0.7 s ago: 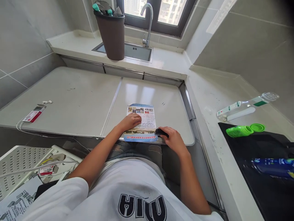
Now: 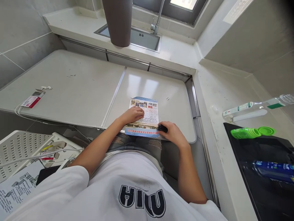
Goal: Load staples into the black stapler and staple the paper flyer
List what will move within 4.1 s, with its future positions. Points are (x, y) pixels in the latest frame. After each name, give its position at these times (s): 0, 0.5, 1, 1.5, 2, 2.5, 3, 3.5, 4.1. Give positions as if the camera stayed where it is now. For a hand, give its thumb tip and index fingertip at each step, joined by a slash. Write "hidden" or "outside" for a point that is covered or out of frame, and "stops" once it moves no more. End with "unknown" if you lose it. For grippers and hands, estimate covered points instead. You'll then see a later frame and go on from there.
black stapler: (163, 128) (162, 125) (161, 120) (162, 120) (162, 120) (163, 120) (164, 120) (164, 120) (169, 116)
right hand: (160, 131)/(158, 128) (160, 128)/(158, 126) (152, 116)/(155, 121) (153, 108)/(152, 117) (151, 110)/(152, 116) (151, 111)/(153, 116) (150, 111)/(152, 113) (150, 110)/(150, 113) (171, 120)/(172, 116)

